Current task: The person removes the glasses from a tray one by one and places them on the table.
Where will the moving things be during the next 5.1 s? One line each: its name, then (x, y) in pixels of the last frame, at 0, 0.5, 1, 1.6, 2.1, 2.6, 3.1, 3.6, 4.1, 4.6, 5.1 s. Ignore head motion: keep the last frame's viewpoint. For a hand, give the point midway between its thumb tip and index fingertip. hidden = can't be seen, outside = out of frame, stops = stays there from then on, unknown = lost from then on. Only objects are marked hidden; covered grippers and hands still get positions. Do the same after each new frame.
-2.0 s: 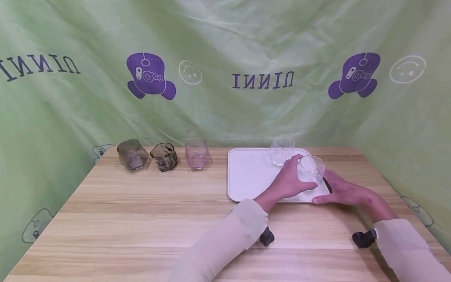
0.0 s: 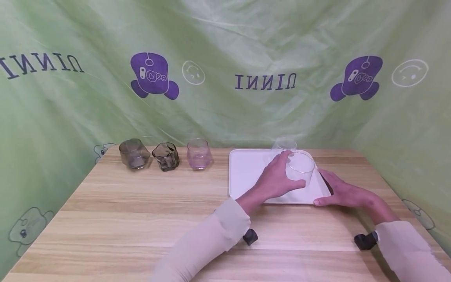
clear glass tumbler: (300, 168) (268, 170) (232, 168) (194, 167) (171, 172) (152, 173) (145, 171) (143, 172) stops
left hand: (300, 168) (268, 169) (233, 167) (193, 164) (170, 169) (149, 169) (142, 168) (139, 169) stops

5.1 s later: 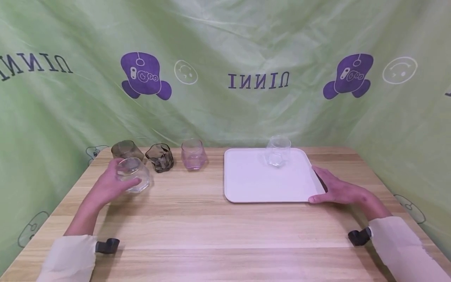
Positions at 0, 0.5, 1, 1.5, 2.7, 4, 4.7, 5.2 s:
left hand: (129, 169) (138, 159) (176, 161) (222, 167) (272, 151) (279, 147) stops

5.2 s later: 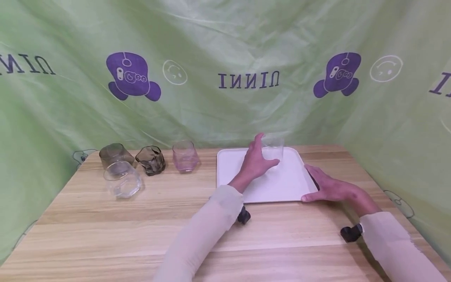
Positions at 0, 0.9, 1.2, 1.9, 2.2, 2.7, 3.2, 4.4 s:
clear glass tumbler: (272, 150) (243, 157) (230, 162) (198, 171) (184, 173) (172, 176) (166, 177) (166, 177)
left hand: (272, 147) (245, 156) (232, 160) (197, 170) (184, 172) (169, 174) (164, 176) (162, 175)

